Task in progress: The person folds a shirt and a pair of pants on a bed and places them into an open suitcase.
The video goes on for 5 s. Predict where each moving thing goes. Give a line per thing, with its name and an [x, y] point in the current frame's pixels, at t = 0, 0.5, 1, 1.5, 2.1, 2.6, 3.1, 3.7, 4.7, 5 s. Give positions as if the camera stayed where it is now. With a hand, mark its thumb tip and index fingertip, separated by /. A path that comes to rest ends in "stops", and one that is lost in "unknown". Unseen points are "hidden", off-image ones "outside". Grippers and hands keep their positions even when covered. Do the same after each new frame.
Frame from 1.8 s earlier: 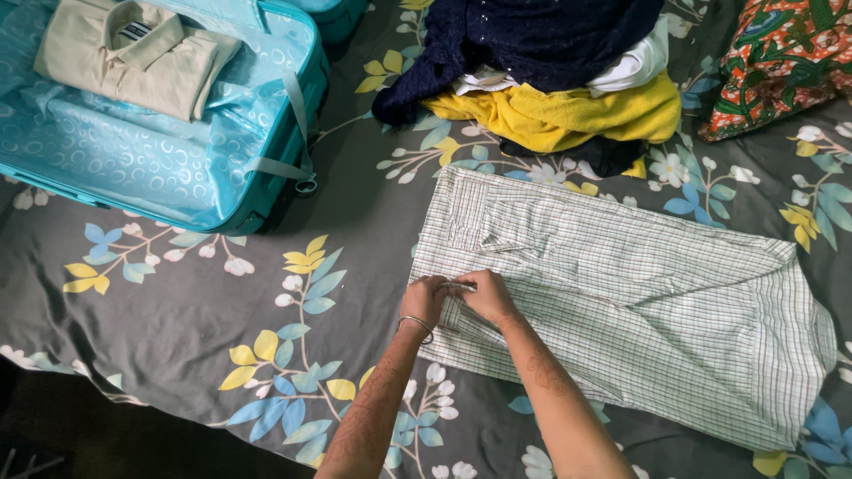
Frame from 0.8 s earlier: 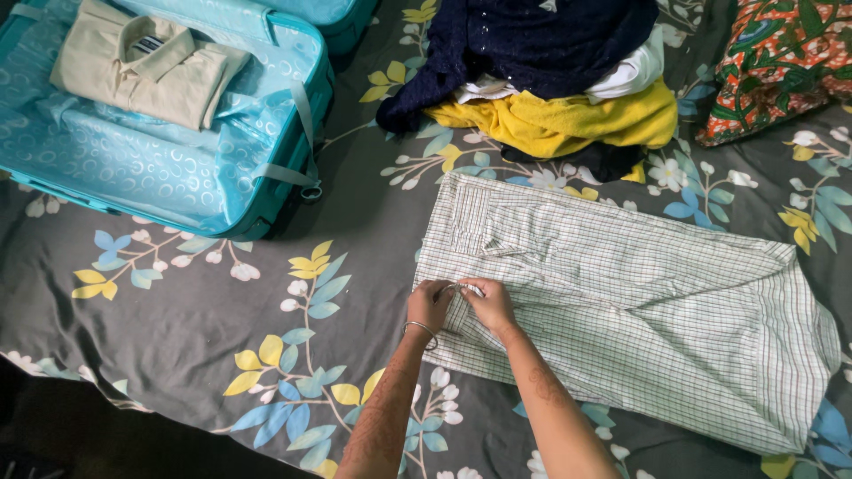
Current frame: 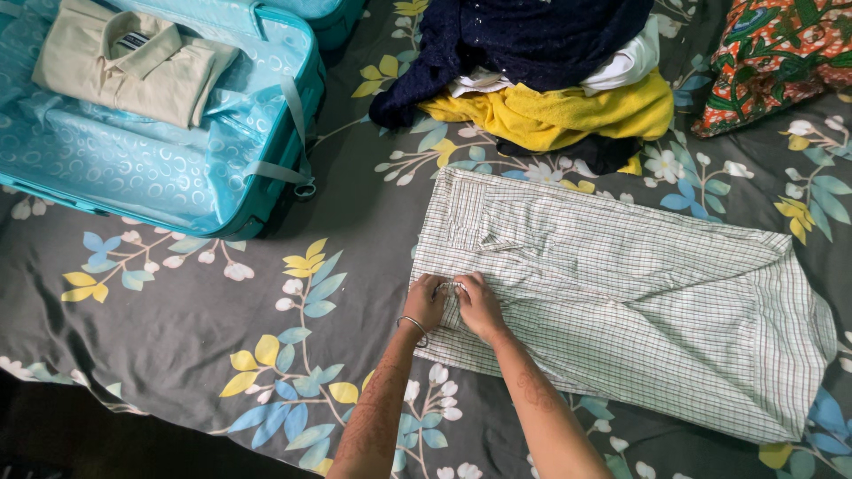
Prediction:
white checked shirt: [620, 298] [622, 300] [616, 300] [614, 300] [616, 296] [615, 293] [616, 287] [617, 280] stops
left hand: [447, 289]/[446, 280] [448, 294]/[447, 288] [439, 288]/[424, 288] [442, 287]/[437, 266] [431, 301]/[440, 279] [449, 282]/[455, 258] [450, 243]/[457, 233] [468, 220]/[461, 218] [469, 226]/[465, 216] [470, 224]/[471, 218]
right hand: [458, 289]/[456, 280] [459, 287]/[457, 282] [462, 294]/[457, 285] [458, 302]/[461, 287] [453, 327]/[461, 285] [456, 323]/[464, 282] [470, 233]/[467, 218] [483, 207]/[484, 213] [480, 210]/[481, 217] [487, 212]/[487, 217]

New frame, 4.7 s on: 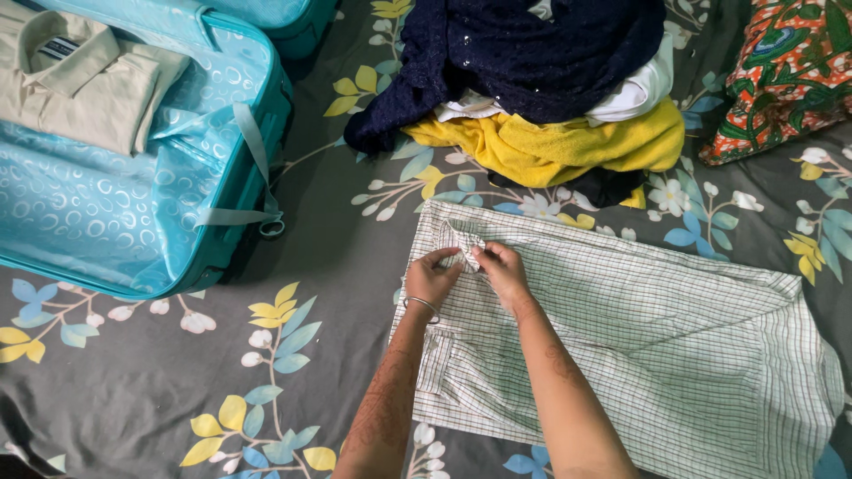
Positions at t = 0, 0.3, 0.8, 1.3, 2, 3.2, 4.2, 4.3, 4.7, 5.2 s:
left hand: [460, 267]/[456, 254] [462, 266]/[463, 258] [474, 273]/[476, 263] [475, 269]/[477, 258] [481, 266]/[481, 257] [470, 263]/[489, 228] [466, 263]/[478, 249] [467, 262]/[478, 248] [480, 260]/[470, 237] [482, 270]/[476, 261]
right hand: [472, 249]/[473, 256] [480, 251]/[479, 255] [479, 250]/[484, 257] [483, 251]/[485, 245] [486, 249]/[482, 257] [485, 261]/[486, 256] [487, 265]/[488, 257] stops

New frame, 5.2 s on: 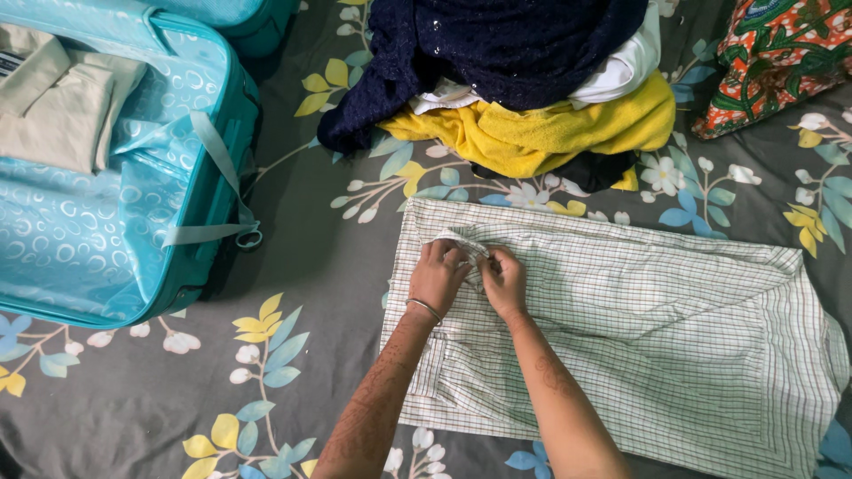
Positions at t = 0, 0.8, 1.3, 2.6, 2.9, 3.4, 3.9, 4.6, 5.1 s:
left hand: [468, 267]/[461, 257] [465, 257]/[457, 250] [459, 263]/[464, 253] [465, 258]/[467, 256] [456, 255]/[466, 247] [456, 243]/[436, 252] [434, 251]/[420, 262] [431, 255]/[421, 249] [432, 248]/[424, 247]
right hand: [479, 255]/[477, 255] [472, 263]/[472, 251] [473, 263]/[473, 254] [474, 261]/[483, 235] [469, 262]/[483, 234] [453, 274]/[467, 247] [474, 268]/[476, 242] [460, 275]/[480, 236] [458, 276]/[481, 236]

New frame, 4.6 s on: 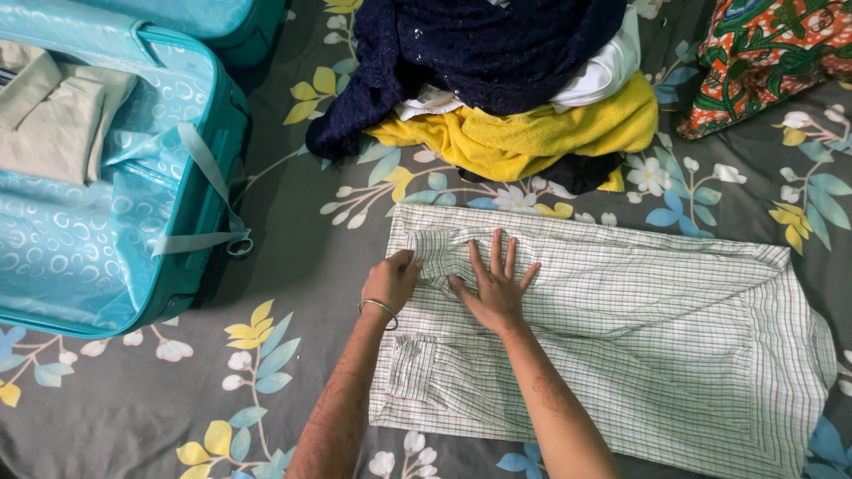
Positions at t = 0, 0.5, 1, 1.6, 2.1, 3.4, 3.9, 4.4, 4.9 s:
white checked shirt: [602, 329] [602, 329] [606, 330] [599, 327] [599, 328] [624, 329] [627, 326] [626, 331] [629, 336]
left hand: [422, 261]/[413, 255] [424, 254]/[416, 253] [423, 254]/[413, 247] [419, 243]/[404, 240] [408, 249]/[392, 222] [484, 288]/[472, 246] [474, 251]/[475, 216] [487, 259]/[486, 223] [462, 258]/[454, 221]
right hand: [452, 281]/[471, 242] [450, 282]/[472, 242] [469, 288]/[480, 250] [482, 280]/[498, 242] [508, 272]/[535, 239] [460, 239]/[458, 242] [490, 222]/[483, 225] [480, 269]/[494, 254] [474, 285]/[501, 251]

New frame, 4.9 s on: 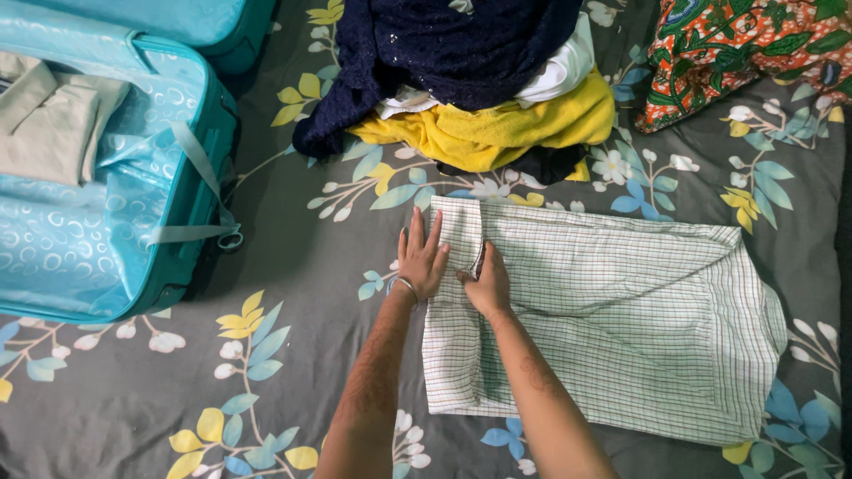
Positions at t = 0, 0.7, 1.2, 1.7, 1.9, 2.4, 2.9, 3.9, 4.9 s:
white checked shirt: [604, 315] [607, 328] [614, 330] [615, 331] [611, 327] [611, 329] [608, 322] [610, 328] [630, 336]
left hand: [447, 246]/[438, 212] [449, 353]/[423, 310] [455, 382]/[444, 342] [433, 350]/[439, 328] [448, 329]/[447, 293] [438, 297]/[445, 283] [481, 252]/[477, 217] [446, 333]/[444, 299] [477, 257]/[480, 219]
right hand: [459, 274]/[484, 241] [472, 326]/[491, 324] [466, 362]/[460, 362] [455, 357]/[463, 320] [453, 361]/[472, 323] [444, 327]/[462, 293] [436, 331]/[455, 292] [454, 338]/[457, 317] [478, 387]/[466, 349]

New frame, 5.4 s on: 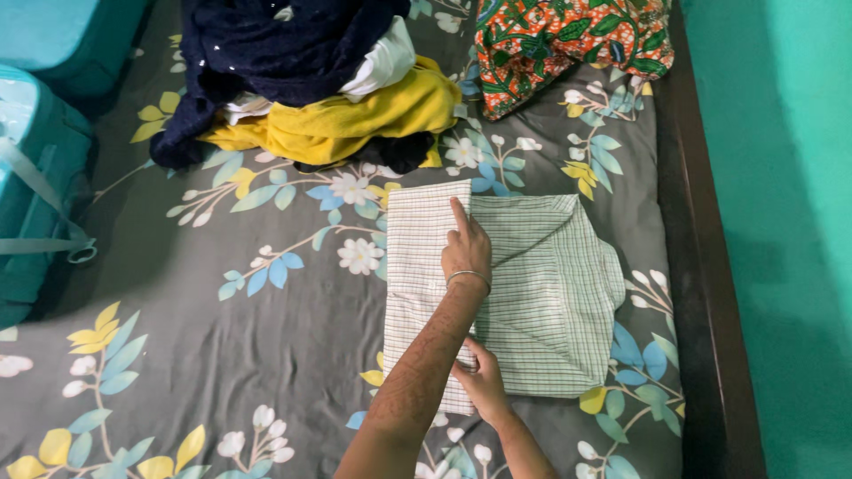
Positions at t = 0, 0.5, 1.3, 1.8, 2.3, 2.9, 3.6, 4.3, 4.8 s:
left hand: [469, 251]/[463, 222] [487, 253]/[483, 226] [485, 249]/[487, 222] [434, 224]/[437, 193] [399, 223]/[381, 195] [423, 287]/[406, 292] [452, 350]/[442, 313] [523, 302]/[520, 287] [539, 225]/[548, 187]
right hand: [448, 361]/[453, 336] [476, 360]/[483, 333] [433, 349]/[438, 312] [440, 296]/[452, 271] [439, 262]/[459, 227] [449, 289]/[470, 257] [465, 351]/[481, 315] [546, 381]/[610, 333] [552, 374]/[561, 346]

